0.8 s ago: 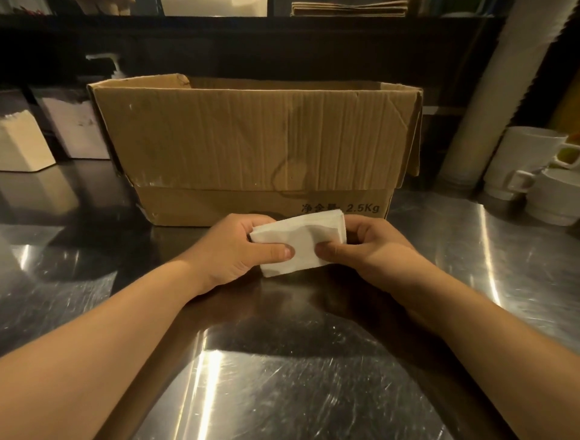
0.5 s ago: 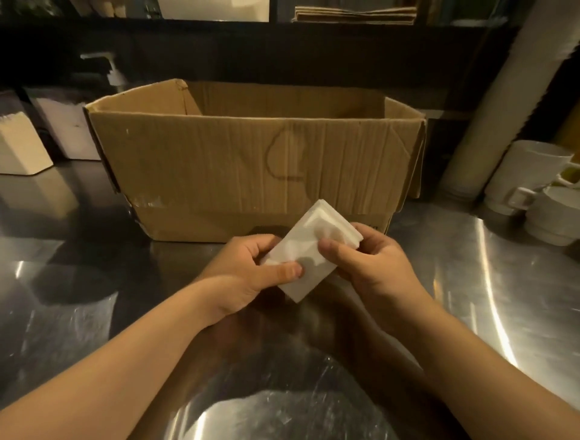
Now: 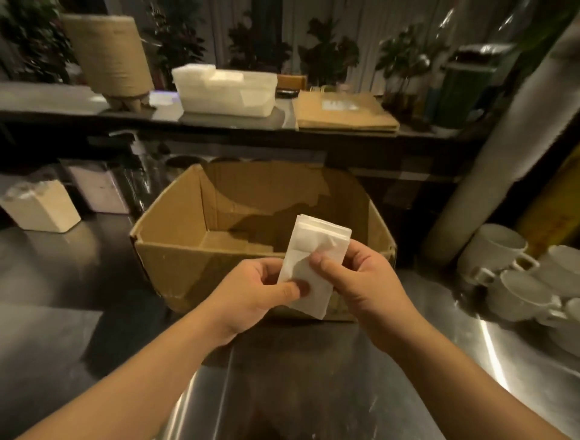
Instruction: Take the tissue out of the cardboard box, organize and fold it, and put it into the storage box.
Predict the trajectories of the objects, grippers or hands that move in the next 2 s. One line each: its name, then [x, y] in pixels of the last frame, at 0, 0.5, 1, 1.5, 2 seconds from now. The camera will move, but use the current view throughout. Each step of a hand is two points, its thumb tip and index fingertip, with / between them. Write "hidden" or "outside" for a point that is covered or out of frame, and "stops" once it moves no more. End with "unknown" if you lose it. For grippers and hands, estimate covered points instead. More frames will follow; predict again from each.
folded white tissue stack: [314, 265] [292, 78] [249, 38] [256, 45] [257, 72]
left hand: [305, 288]/[305, 273] [283, 86]/[288, 100] [241, 42]/[246, 54] [217, 30]/[223, 38] [243, 63]/[252, 63]
right hand: [313, 259]/[315, 241] [283, 63]/[292, 61] [252, 23]/[252, 19] [263, 39]/[267, 49] [265, 73]/[267, 76]

